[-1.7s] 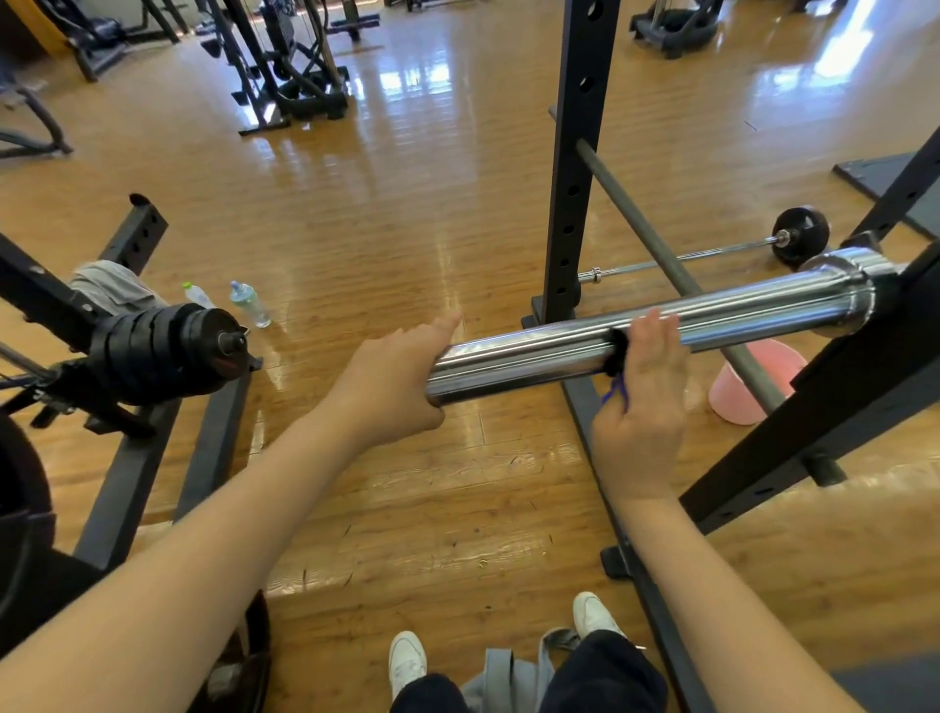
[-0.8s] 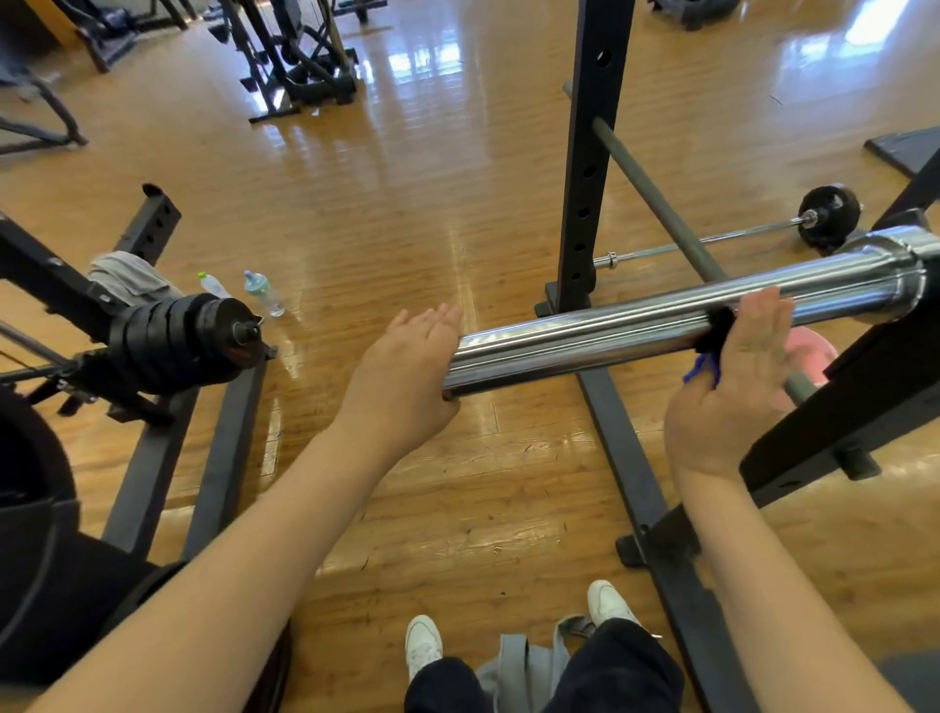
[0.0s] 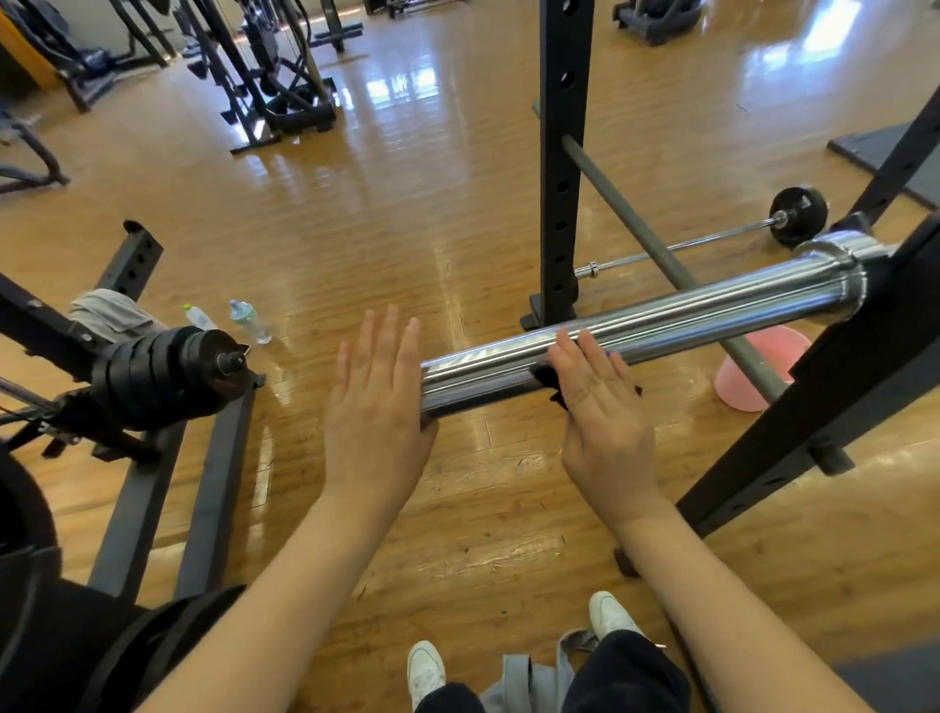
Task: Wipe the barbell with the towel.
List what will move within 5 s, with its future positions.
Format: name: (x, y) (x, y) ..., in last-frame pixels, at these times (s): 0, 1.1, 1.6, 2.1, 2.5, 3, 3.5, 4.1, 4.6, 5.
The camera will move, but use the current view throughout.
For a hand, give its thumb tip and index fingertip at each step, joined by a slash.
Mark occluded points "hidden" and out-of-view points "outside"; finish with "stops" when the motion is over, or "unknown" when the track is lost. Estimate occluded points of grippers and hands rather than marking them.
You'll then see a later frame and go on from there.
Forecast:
blue and black towel: (555, 381) (644, 334) (644, 331) (608, 360) (577, 364) (631, 350) (641, 351) (598, 384) (598, 386) (578, 394)
left hand: (423, 427)/(408, 329) (415, 438)/(414, 350) (412, 428)/(407, 349) (425, 436)/(411, 346) (426, 431)/(413, 341) (413, 435)/(416, 324) (422, 405)/(436, 315) (430, 400)/(436, 305) (416, 414)/(427, 316) (427, 422)/(430, 309)
right hand: (582, 387)/(570, 338) (671, 343)/(647, 292) (669, 335)/(639, 291) (626, 355)/(600, 306) (601, 375)/(573, 317) (654, 353)/(628, 303) (665, 353)/(638, 291) (612, 362)/(592, 313) (612, 370)/(589, 328) (583, 377)/(561, 336)

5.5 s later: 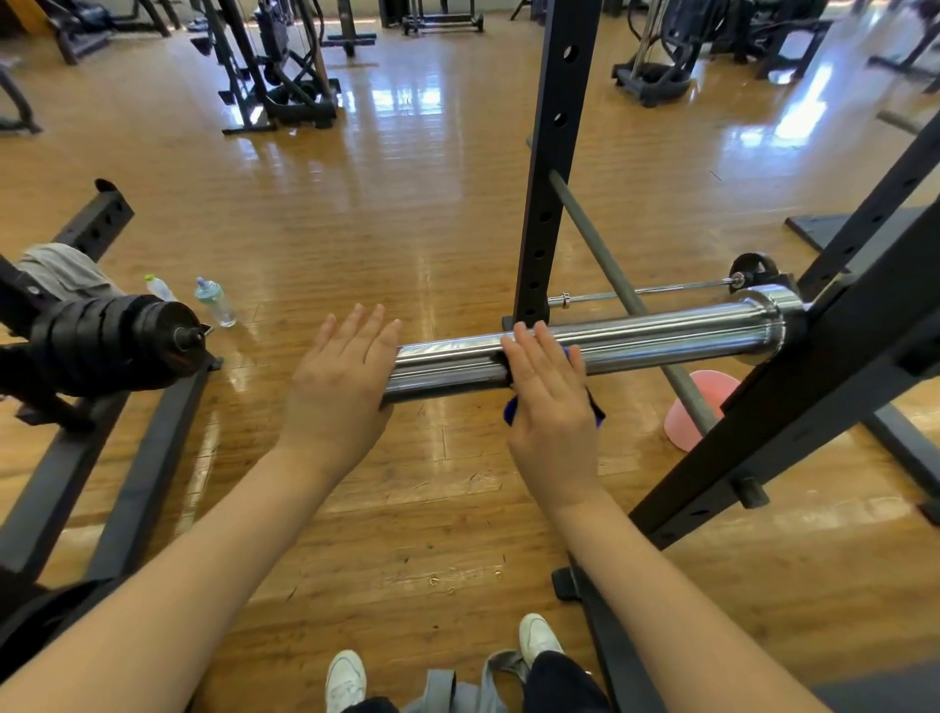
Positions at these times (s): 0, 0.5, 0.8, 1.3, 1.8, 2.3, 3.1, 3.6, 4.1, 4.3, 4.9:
blue and black towel: (535, 394) (547, 394) (542, 380) (558, 377) (545, 385) (533, 386) (504, 405) (518, 403) (514, 404) (571, 391) (609, 402)
left hand: (366, 408)/(381, 333) (391, 397)/(409, 344) (373, 429)/(376, 318) (364, 396)/(379, 312) (381, 383)/(396, 316) (371, 400)/(371, 295) (388, 400)/(394, 364) (393, 400)/(398, 357) (394, 389)/(400, 315) (361, 416)/(380, 325) (390, 394)/(405, 348)
right hand: (529, 383)/(515, 331) (514, 381)/(491, 335) (563, 372)/(558, 325) (575, 364)/(570, 316) (565, 371)/(560, 328) (547, 371)/(536, 324) (425, 391)/(399, 343) (435, 383)/(410, 342) (426, 383)/(399, 345) (550, 372)/(532, 329) (553, 376)/(545, 323)

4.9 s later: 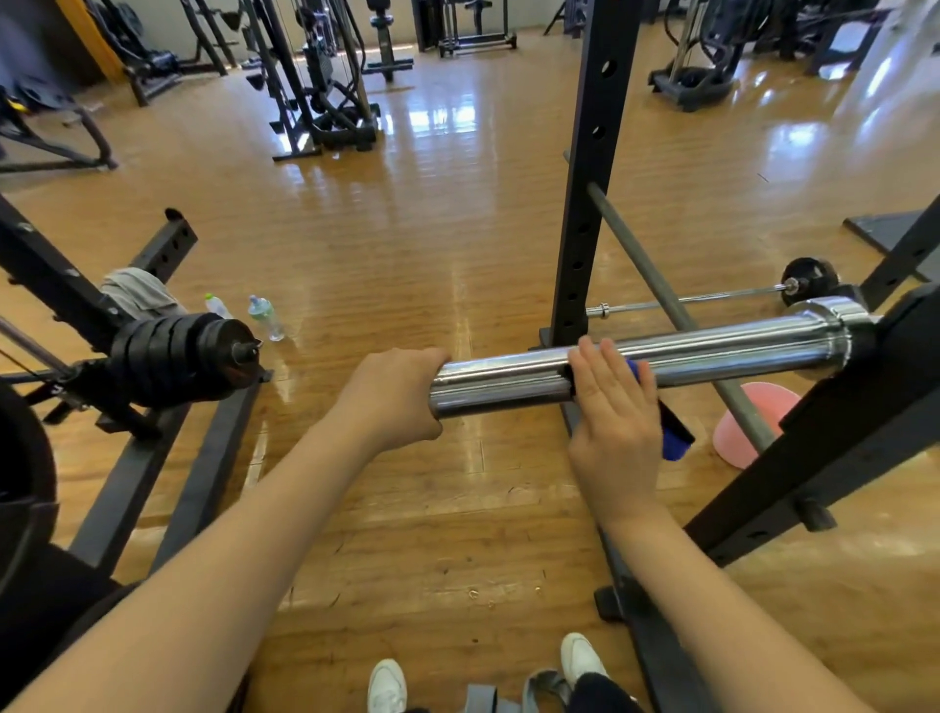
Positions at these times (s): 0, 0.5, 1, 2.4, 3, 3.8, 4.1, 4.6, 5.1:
blue and black towel: (661, 419) (660, 406) (624, 403) (538, 423) (531, 421) (540, 420) (574, 426) (533, 415) (520, 410)
left hand: (439, 410)/(453, 364) (407, 430)/(430, 330) (400, 430)/(423, 350) (437, 395)/(458, 350) (419, 435)/(397, 333) (401, 402)/(423, 350) (405, 398)/(411, 323) (382, 445)/(341, 369) (337, 458)/(315, 385)
right hand: (601, 392)/(593, 340) (627, 388)/(617, 343) (584, 395)/(567, 352) (470, 405)/(444, 372) (460, 407)/(439, 367) (447, 398)/(416, 360) (487, 393)/(468, 351) (431, 383)/(438, 368) (451, 377)/(454, 347)

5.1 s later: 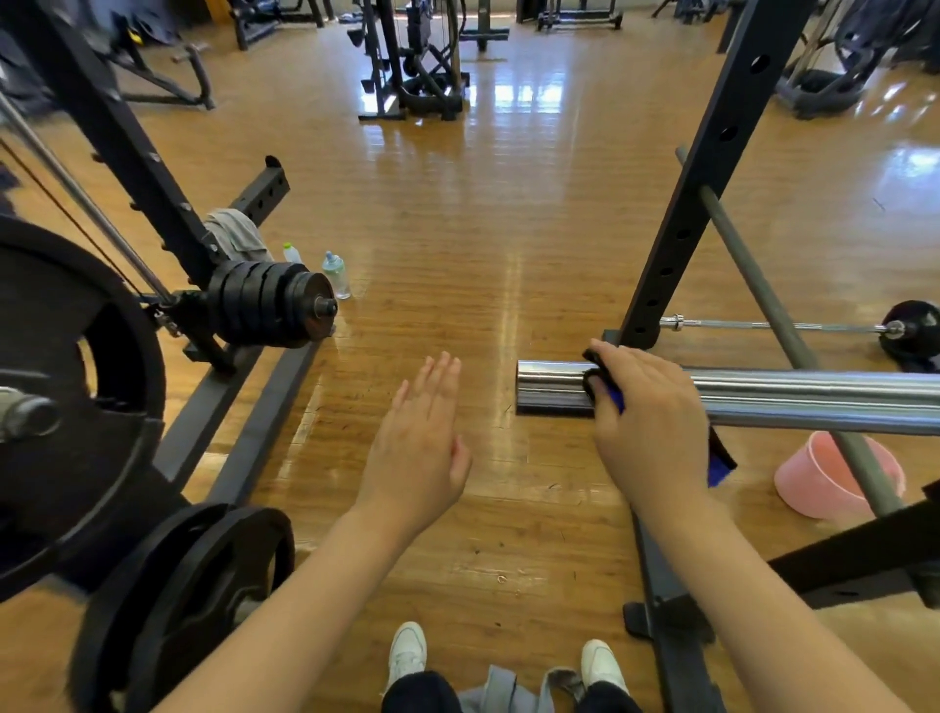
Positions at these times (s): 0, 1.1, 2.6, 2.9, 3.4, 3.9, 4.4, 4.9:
blue and black towel: (668, 426) (710, 450) (641, 439) (755, 443) (726, 438) (698, 443) (880, 451) (852, 445)
left hand: (459, 436)/(448, 360) (517, 388)/(551, 325) (471, 427)/(475, 336) (523, 441)/(549, 339) (525, 366)/(552, 325) (514, 394)/(543, 334) (524, 388)/(555, 323) (519, 396)/(556, 340)
right hand: (597, 378)/(599, 347) (639, 413)/(625, 360) (560, 404)/(537, 343) (702, 430)/(710, 351) (659, 415)/(654, 347) (625, 411)/(619, 351) (848, 423)/(863, 358) (800, 419)/(795, 359)

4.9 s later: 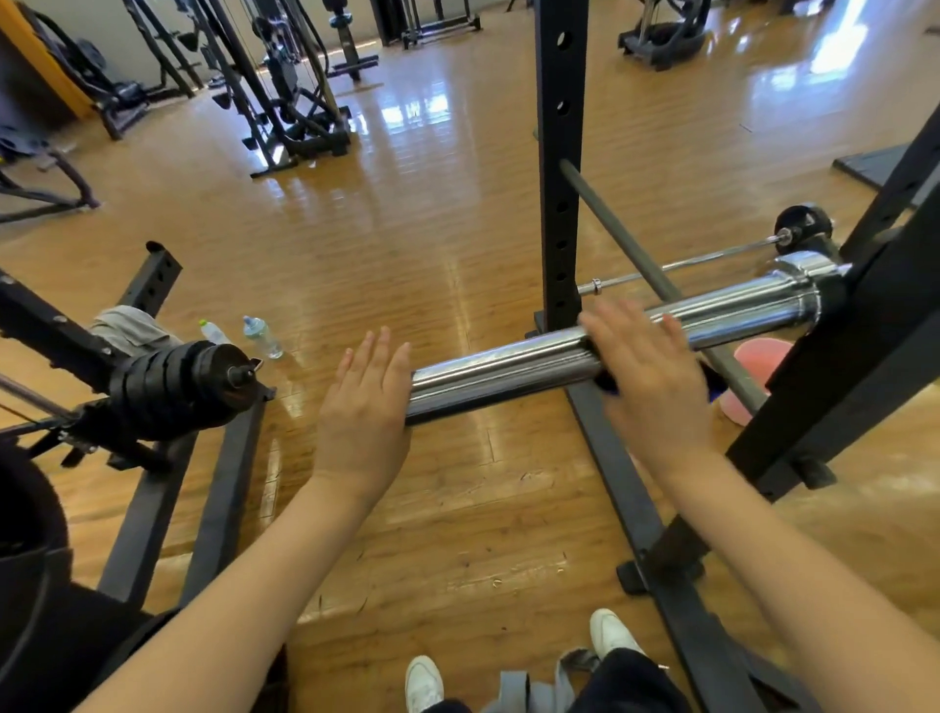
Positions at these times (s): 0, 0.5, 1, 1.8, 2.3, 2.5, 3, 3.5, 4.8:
blue and black towel: (661, 372) (698, 368) (553, 407) (547, 406) (701, 342) (728, 330) (543, 403) (360, 426) (379, 451)
left hand: (379, 417)/(393, 355) (376, 416)/(393, 358) (392, 454)/(365, 348) (388, 464)/(349, 369) (431, 436)/(422, 346) (425, 432)/(422, 346) (392, 428)/(370, 338) (330, 486)/(324, 415) (372, 464)/(342, 412)
right hand: (619, 361)/(593, 310) (670, 350)/(668, 286) (480, 390)/(458, 345) (463, 383)/(432, 350) (709, 320)/(705, 277) (730, 331)/(738, 267) (466, 417)/(428, 359) (358, 437)/(328, 338) (399, 466)/(394, 378)

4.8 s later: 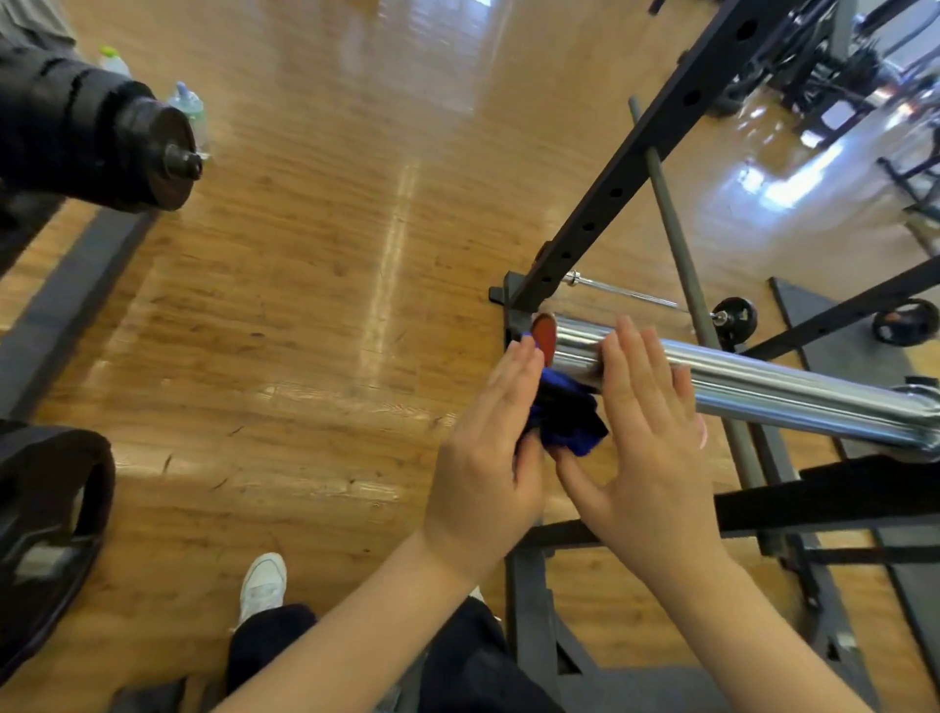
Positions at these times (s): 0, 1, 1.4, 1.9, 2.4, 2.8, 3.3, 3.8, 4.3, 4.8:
blue and black towel: (562, 409) (604, 379) (622, 373) (593, 399) (722, 400) (787, 401) (832, 422) (842, 416) (844, 478) (909, 621)
left hand: (534, 416)/(528, 338) (595, 355)/(594, 299) (617, 347)/(569, 316) (539, 431)/(565, 316) (723, 436)/(750, 366) (783, 468)/(820, 381) (813, 452)/(855, 377) (871, 435)/(859, 385) (851, 541)/(832, 489) (878, 646)/(898, 599)
right hand: (560, 430)/(607, 330) (616, 434)/(621, 345) (693, 398)/(677, 333) (734, 406)/(721, 344) (815, 435)/(824, 377) (840, 455)/(880, 398) (854, 465)/(883, 396) (861, 469)/(888, 399) (901, 553)/(864, 483) (915, 667)/(913, 600)

